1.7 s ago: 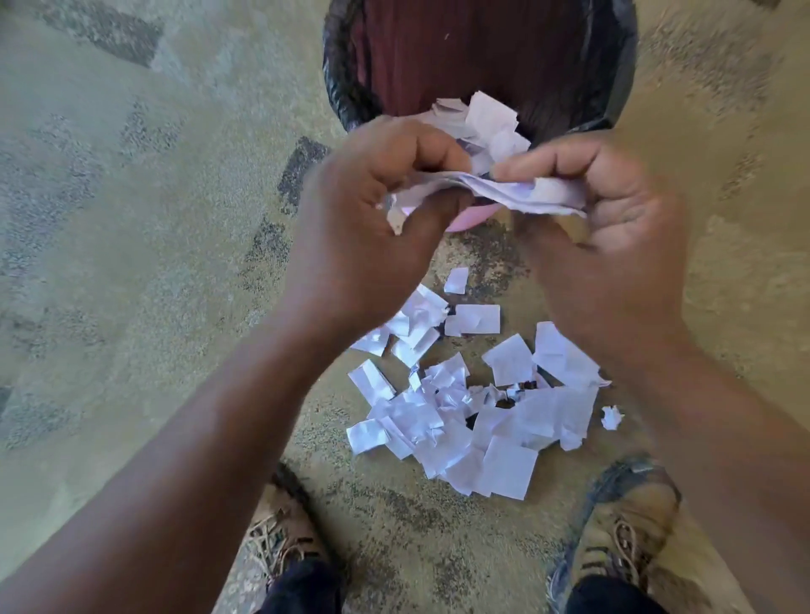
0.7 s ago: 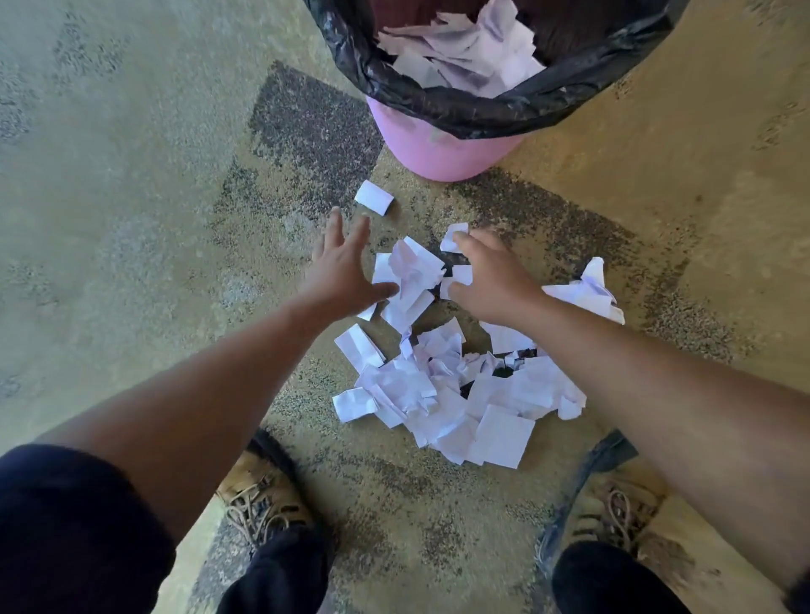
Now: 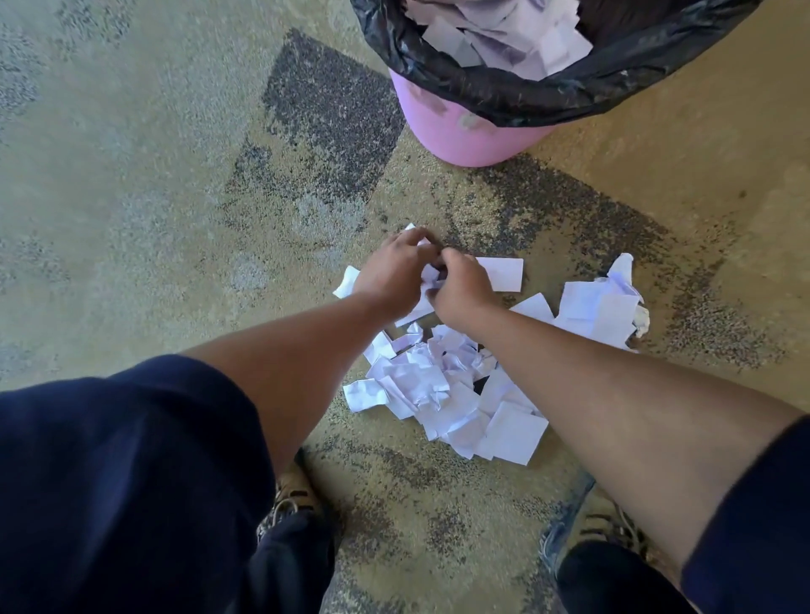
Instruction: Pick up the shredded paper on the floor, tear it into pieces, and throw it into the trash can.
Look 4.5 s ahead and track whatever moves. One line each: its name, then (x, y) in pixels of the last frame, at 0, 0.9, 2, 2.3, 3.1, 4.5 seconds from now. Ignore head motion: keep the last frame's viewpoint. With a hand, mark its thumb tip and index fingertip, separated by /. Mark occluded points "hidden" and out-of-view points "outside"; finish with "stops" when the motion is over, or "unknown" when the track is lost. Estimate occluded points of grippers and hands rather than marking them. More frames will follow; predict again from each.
left hand: (413, 275)/(437, 260) (402, 289)/(398, 290) (498, 171)/(494, 145) outside (420, 274)/(412, 225) (413, 345)/(406, 344)
right hand: (432, 288)/(434, 268) (448, 295)/(465, 283) (528, 172)/(509, 127) outside (506, 294)/(502, 272) (441, 360)/(454, 327)

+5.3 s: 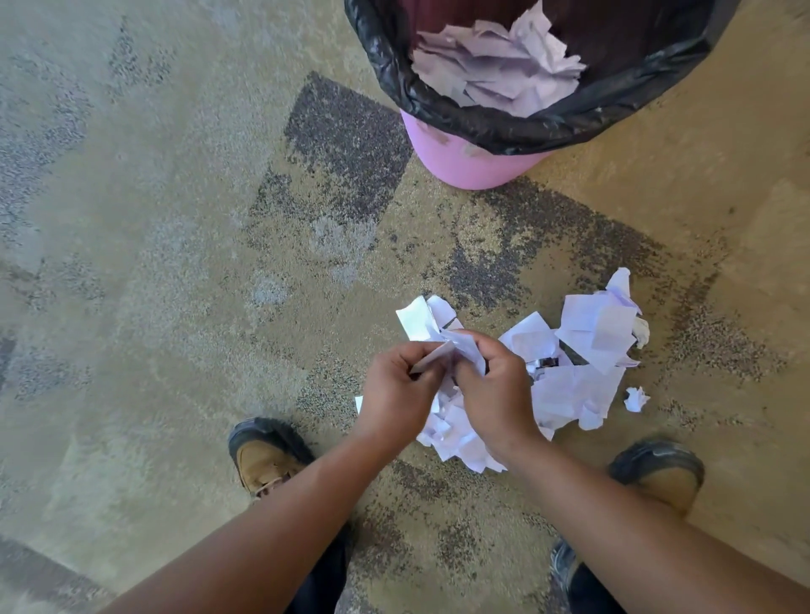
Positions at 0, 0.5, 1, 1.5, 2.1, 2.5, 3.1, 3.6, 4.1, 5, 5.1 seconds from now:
handful of white paper scraps: (449, 351) (562, 193) outside (488, 41) (488, 41) (488, 41) hidden hidden hidden hidden hidden
handful of white paper scraps: (423, 396) (423, 396) (423, 396) (423, 396) (423, 396) (423, 396) (423, 396) (425, 390) (420, 401) (509, 319) (515, 225)
left hand: (442, 357)/(456, 361) (532, 236)/(564, 200) outside (464, 39)/(506, 11) (433, 342)/(443, 285) (416, 338)/(423, 319) (391, 332)/(387, 329) (409, 391)/(398, 390) (412, 393)/(404, 374) (470, 353)/(481, 357) (470, 274)/(491, 270)
right hand: (460, 355)/(446, 334) (554, 208)/(597, 153) outside (582, 55)/outside (518, 363)/(518, 328) (473, 369)/(477, 329) (455, 359)/(453, 360) (441, 403)/(448, 368) (431, 398)/(432, 386) (560, 365)/(553, 356) (588, 286)/(577, 274)

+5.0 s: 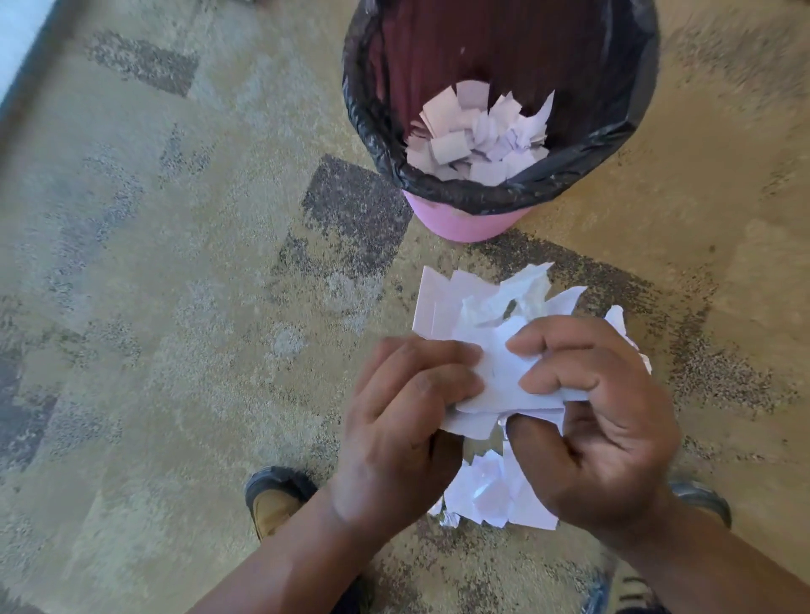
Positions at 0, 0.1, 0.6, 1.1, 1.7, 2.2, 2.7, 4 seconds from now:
handful of white paper scraps: (496, 344) (493, 264) (496, 110) (467, 127) (467, 127) (467, 127) (467, 127) hidden
handful of white paper scraps: (594, 347) (594, 347) (594, 347) (594, 347) (572, 340) (544, 364) (505, 365) (470, 115)
left hand: (458, 373)/(462, 371) (450, 303)/(459, 296) (457, 108)/(485, 42) (446, 293)/(441, 257) (443, 389)/(441, 376) (528, 369)/(524, 354) (472, 354)/(478, 346) (452, 85)/(479, 49)
right hand: (530, 375)/(525, 369) (538, 305)/(529, 296) (539, 93)/(517, 20) (609, 276)/(594, 258) (576, 362)/(587, 345) (561, 365)/(556, 347) (551, 366)/(551, 359) (504, 65)/(503, 56)

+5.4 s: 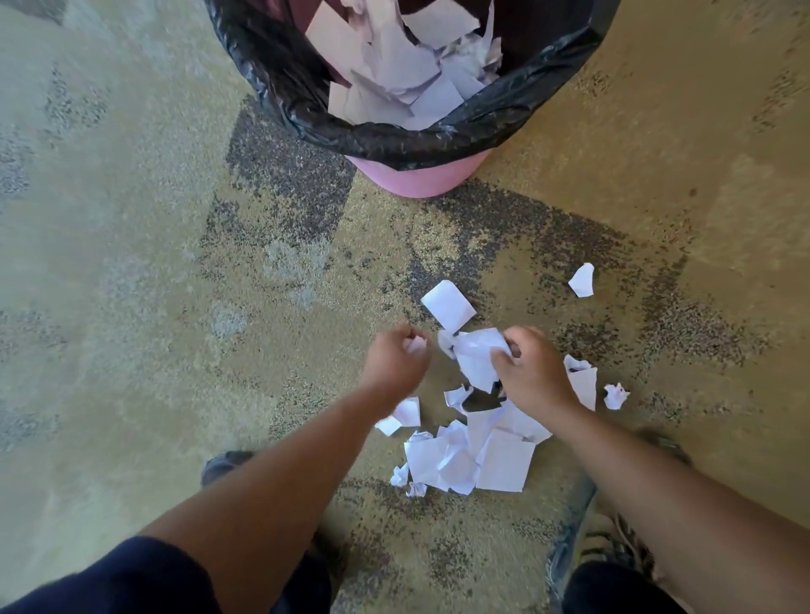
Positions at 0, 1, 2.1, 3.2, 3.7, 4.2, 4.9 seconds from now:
handful of white paper scraps: (478, 354) (428, 286) (417, 50) (417, 50) (417, 50) (417, 50) hidden
handful of white paper scraps: (572, 386) (572, 386) (572, 386) (559, 395) (505, 384) (484, 334) outside
left hand: (422, 347)/(431, 348) (411, 285)/(413, 232) (402, 308)/(430, 277) (526, 387)/(524, 386) (491, 380)/(497, 367) (424, 357)/(440, 349) outside
right hand: (502, 352)/(509, 360) (434, 295)/(427, 242) (620, 201)/(598, 179) (574, 379)/(591, 373) (509, 389)/(520, 366) (449, 370)/(472, 335) outside

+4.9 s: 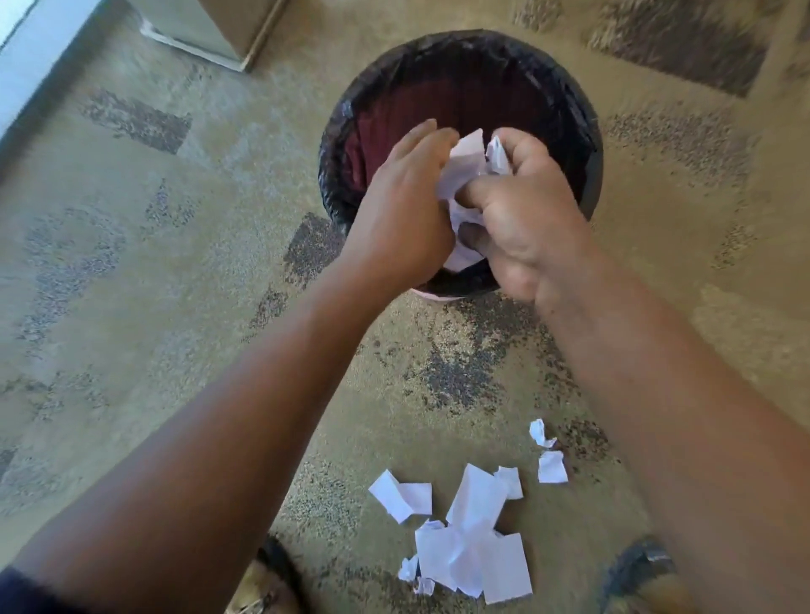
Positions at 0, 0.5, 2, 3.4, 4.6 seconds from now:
handful of white paper scraps: (471, 171) (437, 200) hidden hidden hidden
handful of white paper scraps: (471, 544) (471, 544) (457, 523) (447, 511) (457, 246)
left hand: (429, 200)/(447, 140) (412, 360)/(423, 344) (431, 556)/(429, 564) (425, 513)/(429, 526) (406, 249)/(424, 246)
right hand: (457, 200)/(470, 144) (536, 336)/(507, 327) (466, 576)/(472, 564) (454, 532)/(469, 520) (512, 266)/(518, 261)

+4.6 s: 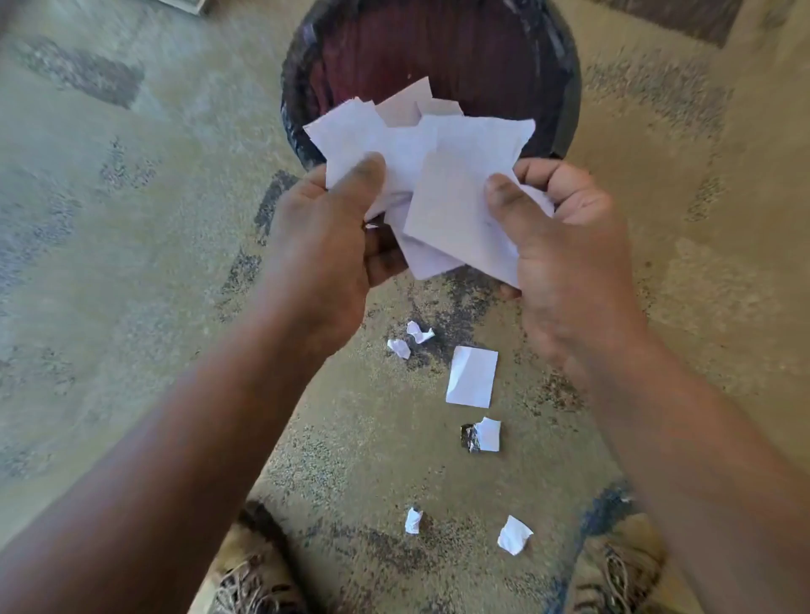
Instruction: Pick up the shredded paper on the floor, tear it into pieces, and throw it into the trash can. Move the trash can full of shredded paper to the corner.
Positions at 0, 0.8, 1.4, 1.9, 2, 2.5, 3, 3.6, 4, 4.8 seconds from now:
pink trash can with black liner: (430, 89) (430, 89) (430, 89) (430, 89) (430, 89) (430, 89) (430, 89) (430, 89) (430, 89) outside
handful of white paper scraps: (433, 184) (420, 159) (420, 159) (420, 159) (420, 159) (420, 159) (420, 159) (420, 159) hidden hidden
handful of white paper scraps: (472, 376) (472, 376) (446, 378) (469, 444) (459, 447) (540, 494) (492, 520) (469, 288) (435, 25) hidden
left hand: (375, 167)/(395, 167) (403, 316)/(414, 302) (410, 371)/(416, 368) (425, 513)/(421, 494) (434, 506)/(420, 486) (441, 541)/(453, 527) (472, 530)/(482, 514) (438, 300)/(444, 294) (424, 92)/(374, 36) outside
right hand: (488, 180)/(494, 175) (476, 317)/(465, 313) (465, 372)/(476, 371) (465, 468)/(482, 424) (458, 475)/(472, 436) (532, 516)/(537, 518) (477, 527)/(487, 522) (439, 293)/(457, 292) outside/(455, 53) outside

